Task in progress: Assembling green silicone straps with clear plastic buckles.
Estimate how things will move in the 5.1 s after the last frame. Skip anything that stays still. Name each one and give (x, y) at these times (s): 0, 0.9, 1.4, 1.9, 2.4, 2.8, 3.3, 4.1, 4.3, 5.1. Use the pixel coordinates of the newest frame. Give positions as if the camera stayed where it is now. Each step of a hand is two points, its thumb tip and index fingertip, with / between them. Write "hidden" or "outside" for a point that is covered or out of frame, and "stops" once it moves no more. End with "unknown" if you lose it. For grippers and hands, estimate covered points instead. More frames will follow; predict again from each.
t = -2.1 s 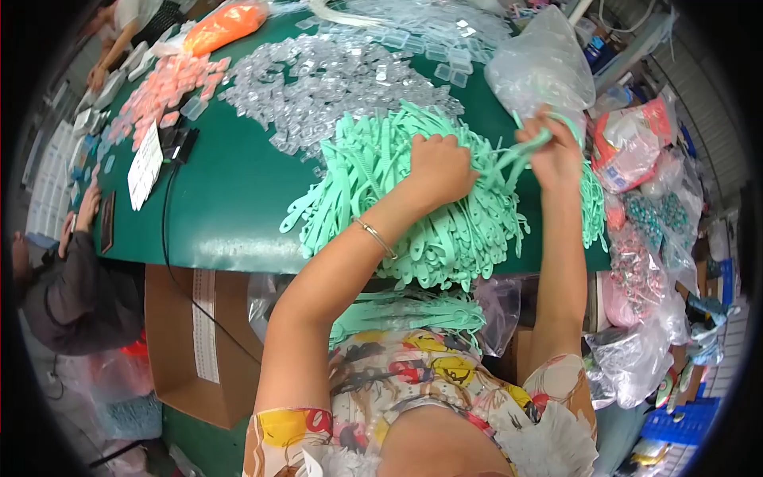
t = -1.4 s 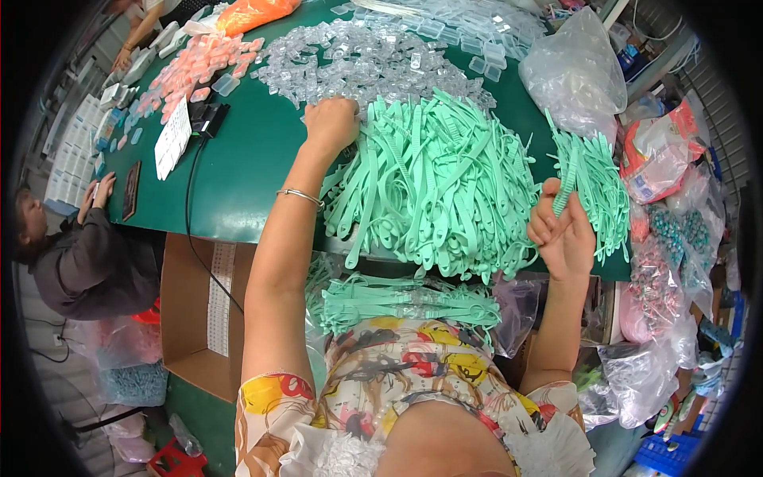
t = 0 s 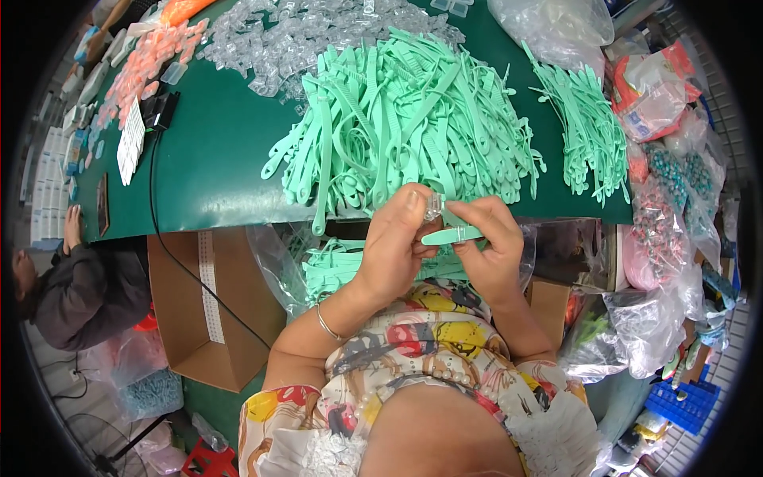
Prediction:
green silicone strap: (453, 236) (510, 213) (503, 231) (510, 221) (491, 232) (471, 228) (504, 227) (439, 236) (438, 243) (433, 246)
green silicone strap: (454, 218) (457, 239) (440, 254) (449, 240) (449, 271) (439, 248) (450, 249) hidden hidden hidden
clear plastic buckle: (434, 206) (436, 232) (425, 253) (416, 246) (417, 266) (412, 259) (421, 253) (410, 228) (418, 231) (409, 249)
left hand: (409, 187)/(436, 206) (435, 233)/(436, 227) (428, 238)/(429, 250) (437, 245)/(435, 248) (442, 274)/(438, 282) (420, 226)/(434, 254) (416, 250)/(418, 262) (391, 218)/(413, 249) (399, 226)/(412, 257) (414, 246)/(423, 239)
right hand: (453, 233)/(452, 204) (471, 239)/(465, 237) (447, 266)/(446, 242) (474, 228)/(467, 233) (457, 259)/(464, 280) (431, 262)/(435, 232) (439, 264)/(444, 240) (438, 245)/(437, 220) (433, 251)/(431, 229) (447, 256)/(442, 249)

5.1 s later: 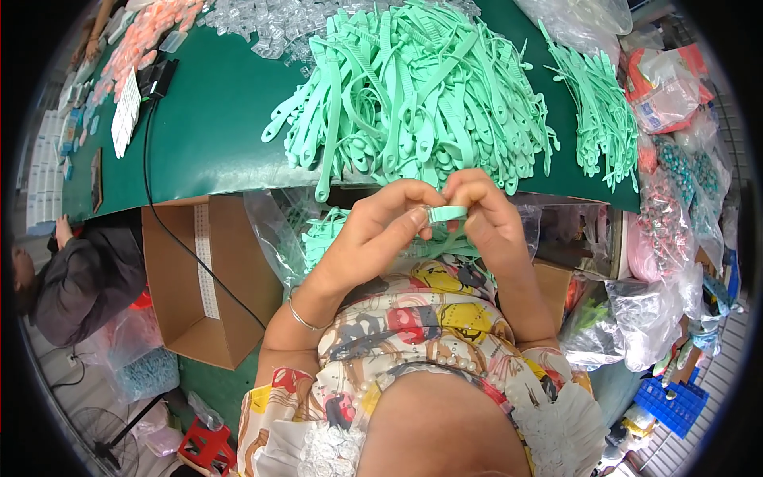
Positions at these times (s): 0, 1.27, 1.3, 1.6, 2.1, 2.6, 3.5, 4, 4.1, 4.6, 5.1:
green silicone strap: (448, 213) (451, 257) (450, 256) (460, 232) (487, 225) (461, 242) hidden hidden hidden hidden hidden
clear plastic buckle: (422, 216) hidden hidden hidden (446, 228) (417, 246) hidden hidden hidden hidden hidden
green silicone strap: hidden hidden hidden hidden hidden hidden hidden (642, 50) (683, 76) (553, 23) (691, 106)
green silicone strap: hidden hidden hidden hidden hidden hidden hidden hidden hidden (513, 67) (636, 111)
left hand: (428, 213)/(437, 206) (435, 252)/(431, 263) (431, 249)/(429, 265) (441, 224)/(441, 241) (432, 237)/(435, 239) (347, 268)/(357, 249) (370, 257)/(383, 226) (466, 60)/(448, 52) (466, 57)/(450, 51) (493, 86)/(487, 72) (395, 39)/(395, 23)
right hand: (462, 225)/(457, 217) (454, 246)/(459, 260) (457, 249)/(462, 263) (440, 241)/(442, 212) (480, 239)/(484, 214) (468, 252)/(468, 240) (572, 74)/(577, 69) (639, 61)/(633, 56) (656, 60)/(647, 57) (536, 25)/(518, 30) (706, 93)/(692, 63)

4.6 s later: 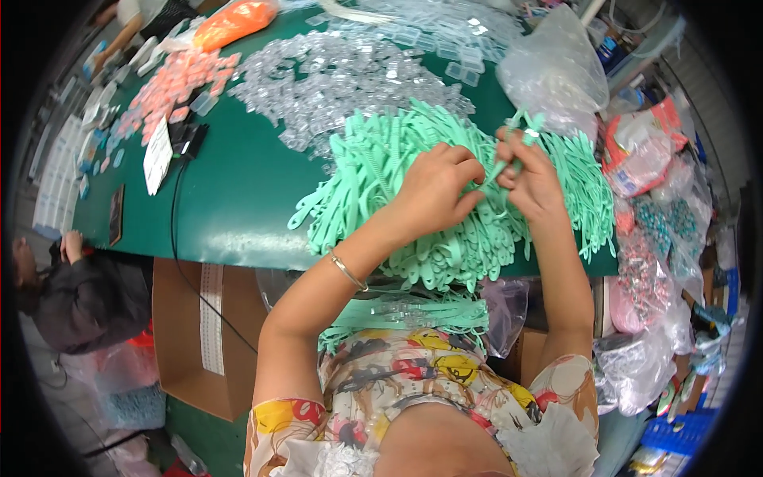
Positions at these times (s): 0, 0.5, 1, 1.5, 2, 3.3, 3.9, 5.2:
green silicone strap: (529, 129) (643, 184) (561, 196) (531, 271) (500, 305) (498, 300) (478, 305) (485, 310)
green silicone strap: (495, 174) (593, 202) (542, 244) (468, 256) (465, 285) (444, 303) (440, 302) (449, 294)
clear plastic buckle: hidden hidden hidden (432, 256) (445, 276) (426, 313) (417, 305) (422, 293)
left hand: (478, 193)/(473, 181) (401, 149)/(401, 133) (282, 122)/(275, 112) (442, 266)/(447, 251) (432, 255)/(450, 272) (438, 293)/(436, 301) (443, 306)/(438, 289) (414, 288)/(424, 293)
right hand: (515, 133)/(501, 138) (659, 167)/(648, 142) (572, 195)/(542, 176) (486, 273)/(476, 250) (460, 296)/(463, 273) (443, 310)/(449, 292) (458, 296)/(456, 301) (445, 306)/(451, 285)

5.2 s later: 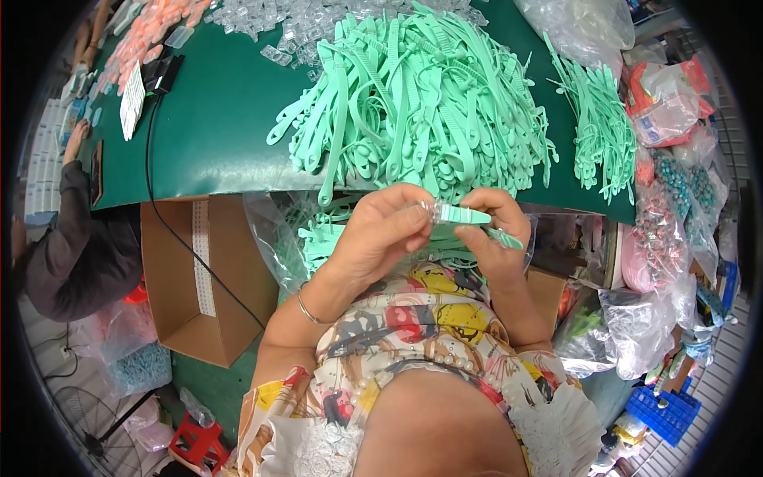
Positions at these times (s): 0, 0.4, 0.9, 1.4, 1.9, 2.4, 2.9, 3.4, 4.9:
green silicone strap: (505, 238) (453, 227) (462, 214) (460, 227) (456, 231) (463, 232) (447, 228) (450, 226) (475, 235)
clear plastic buckle: (429, 211) (430, 194) (449, 209) (448, 227) (447, 231) (436, 228) (424, 232) (416, 228) (438, 237)
left hand: (419, 205)/(432, 211) (450, 232)/(448, 213) (445, 216)/(441, 237) (446, 235)/(440, 251) (438, 242)/(446, 247) (435, 233)/(442, 227) (426, 222)/(424, 230) (435, 231)/(436, 217) (422, 242)/(433, 249)
right hand: (456, 230)/(464, 204) (445, 221)/(445, 197) (472, 207)/(463, 208) (463, 217)/(453, 222) (455, 221)/(449, 227) (469, 238)/(471, 233) (438, 239)/(447, 213) (447, 231)/(456, 219) (464, 249)/(472, 222)

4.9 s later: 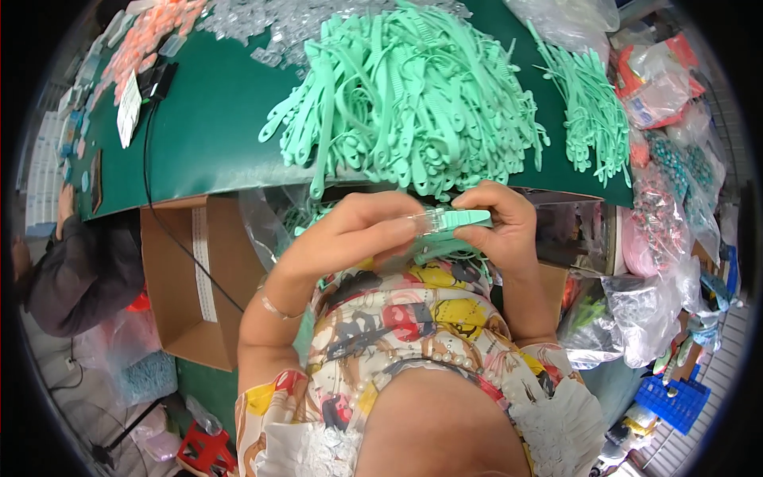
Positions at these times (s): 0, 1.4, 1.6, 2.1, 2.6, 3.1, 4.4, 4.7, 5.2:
green silicone strap: hidden (643, 49) (627, 87) (625, 48) (504, 7) hidden (679, 232) (650, 210) (600, 198)
green silicone strap: hidden hidden hidden (389, 56) (466, 62) (663, 118) (638, 199) (583, 222) (550, 235)
left hand: (410, 225)/(422, 233) (377, 51)/(363, 50) (371, 54)/(363, 53) (388, 26)/(385, 26) (454, 76)/(450, 61) (446, 81)/(446, 72) (556, 112)/(555, 84) (478, 15)/(481, 8) (458, 21)/(456, 16)
right hand: (455, 234)/(460, 206) (641, 65)/(637, 61) (627, 64)/(623, 61) (618, 52)/(602, 51) (491, 26)/(474, 34) (699, 84)/(684, 61) (711, 211)/(707, 202) (640, 217)/(626, 207) (585, 205)/(573, 202)

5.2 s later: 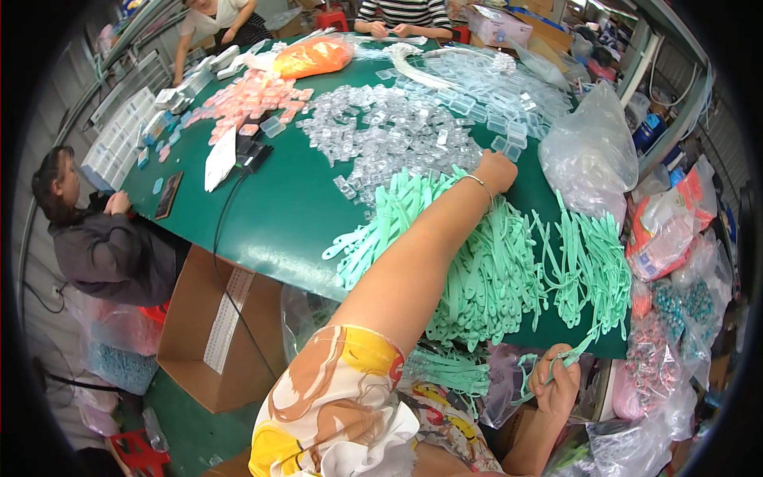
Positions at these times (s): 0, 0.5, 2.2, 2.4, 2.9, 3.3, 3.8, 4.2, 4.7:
green silicone strap: (577, 351) (552, 338) (525, 369) (510, 363) (502, 369) (491, 370) (501, 373) (472, 382) (483, 384)
green silicone strap: (527, 379) (528, 341) (480, 367) (471, 359) (468, 362) (453, 361) (457, 381) (469, 364) (472, 361)
clear plastic buckle: hidden (539, 208) (466, 361) (462, 358) (446, 357) (435, 356) (442, 355) (448, 355) (456, 354)
left hand: (502, 184)/(501, 178) (535, 200)/(534, 210) (467, 360)/(476, 358) (465, 351)/(470, 356) (462, 360)/(454, 358) (457, 370)/(458, 356) (450, 376)/(441, 387) (459, 358)/(456, 368) (451, 352)/(456, 351)
right hand: (562, 356)/(553, 355) (536, 339)/(516, 325) (495, 371)/(485, 369) (468, 370)/(472, 354) (460, 364)/(466, 354) (468, 362)/(467, 368) (471, 378)/(467, 392) (452, 366)/(464, 355) (461, 368)/(474, 355)

